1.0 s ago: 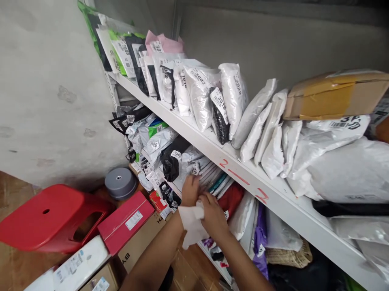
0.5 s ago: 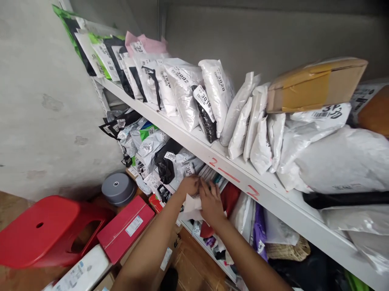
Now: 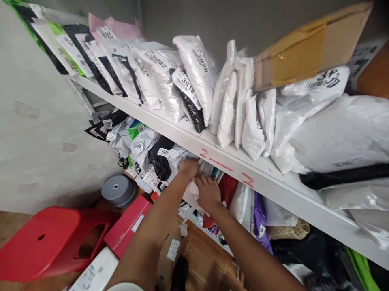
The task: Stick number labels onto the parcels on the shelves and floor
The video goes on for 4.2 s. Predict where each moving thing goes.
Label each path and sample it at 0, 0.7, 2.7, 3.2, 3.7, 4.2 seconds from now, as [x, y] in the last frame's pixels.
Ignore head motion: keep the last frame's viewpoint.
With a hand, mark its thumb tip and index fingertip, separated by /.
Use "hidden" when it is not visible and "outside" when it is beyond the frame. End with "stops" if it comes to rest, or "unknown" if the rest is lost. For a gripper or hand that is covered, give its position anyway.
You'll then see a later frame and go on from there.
white label backing strip: [192, 196] [190, 201] hidden [201, 207] [202, 209] [197, 211]
pinkish white parcel 3012: hidden hidden hidden hidden [194, 177] [166, 195]
left hand: [199, 166]/[197, 167] [176, 169]/[176, 170] unknown

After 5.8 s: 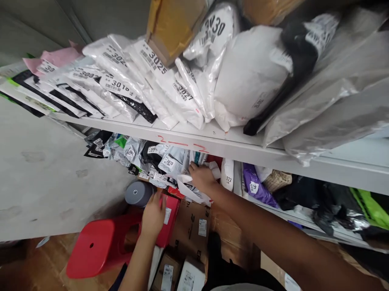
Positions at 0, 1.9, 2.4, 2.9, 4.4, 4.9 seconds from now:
navy tote bag: [125, 281] hidden [158, 267] stops
right hand: [193, 176]/[190, 169] [196, 176]/[188, 165] [195, 176]/[189, 165] [196, 174]/[193, 173] [197, 176]/[193, 173] [199, 177]/[197, 176]

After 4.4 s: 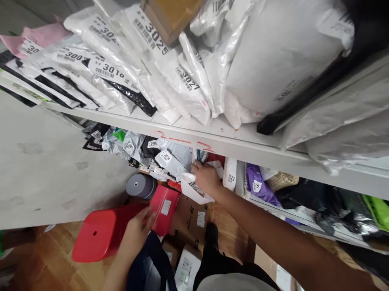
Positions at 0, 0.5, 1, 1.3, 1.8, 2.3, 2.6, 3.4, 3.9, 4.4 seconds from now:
white label backing strip: [192, 191] [194, 191] [195, 191] [195, 191] [197, 194] [197, 197] [199, 196] stops
teal parcel 3016: [199, 154] hidden hidden hidden hidden hidden [192, 160] [193, 165] [193, 165] hidden
left hand: [155, 211]/[156, 208] [180, 157]/[183, 159] [175, 157]/[179, 158] [175, 156]/[179, 159] [190, 154]/[191, 148] [193, 158]/[191, 154] [186, 157]/[185, 153] [179, 151]/[178, 152] [181, 152]/[180, 152] [195, 156]/[197, 156]
right hand: [199, 173]/[195, 169] [201, 174]/[199, 172] [202, 174]/[200, 173] [203, 175]/[200, 173] [203, 175]/[195, 163] [200, 167]/[194, 157] [207, 169]/[202, 160] [207, 175]/[204, 165] [206, 177]/[204, 164] [206, 174]/[198, 156]

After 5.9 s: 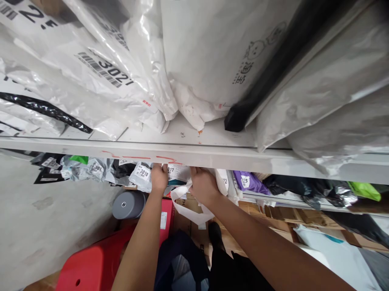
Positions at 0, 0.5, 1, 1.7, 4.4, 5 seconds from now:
white label backing strip: [188, 208] [192, 211] [192, 212] [193, 212] [194, 212] [195, 216]
white parcel 3017: [178, 172] [142, 230] outside hidden hidden hidden
white parcel with blue-marked label: hidden hidden hidden [182, 173] [179, 168] [174, 180]
left hand: [163, 165]/[167, 167] [112, 248]/[115, 256] outside [168, 167]/[171, 166] [167, 160]/[166, 161] [165, 190]/[162, 195]
right hand: [193, 184]/[192, 169] [194, 185]/[189, 164] [191, 188]/[185, 167] [198, 186]/[193, 176] [198, 189]/[192, 179] [198, 191]/[192, 178]

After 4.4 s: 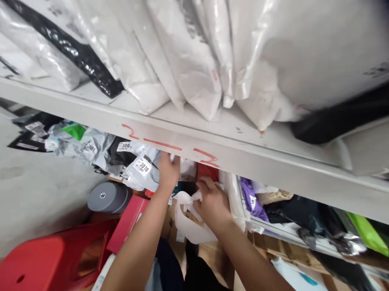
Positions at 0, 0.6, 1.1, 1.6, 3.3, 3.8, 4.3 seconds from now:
white label backing strip: [191, 222] [193, 227] [193, 228] [193, 232] [180, 216] [178, 214] [177, 213]
white parcel with blue-marked label: [185, 169] [176, 180] outside outside hidden hidden hidden
light grey parcel 3010: [143, 169] [143, 169] [143, 169] [143, 169] [162, 159] [160, 159] [165, 159]
left hand: [175, 158]/[172, 158] [163, 190]/[158, 194] outside [148, 229]/[148, 217] unknown
right hand: [201, 198]/[195, 185] [201, 200]/[196, 184] [200, 201]/[196, 185] [197, 200]/[193, 186] [188, 185]/[169, 165] stops

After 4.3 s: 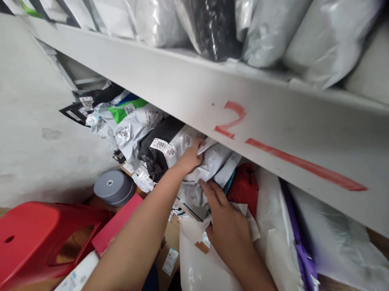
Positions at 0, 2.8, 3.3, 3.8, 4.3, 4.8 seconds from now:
white label backing strip: [199, 257] [193, 258] outside outside outside outside
light grey parcel 3010: [204, 174] [192, 187] hidden hidden hidden hidden
white parcel 3022: [274, 226] [274, 226] [274, 226] [234, 228] [229, 226] [233, 228]
right hand: [218, 220]/[201, 182] [213, 211]/[208, 179] outside outside/[284, 282] outside/[323, 283] outside

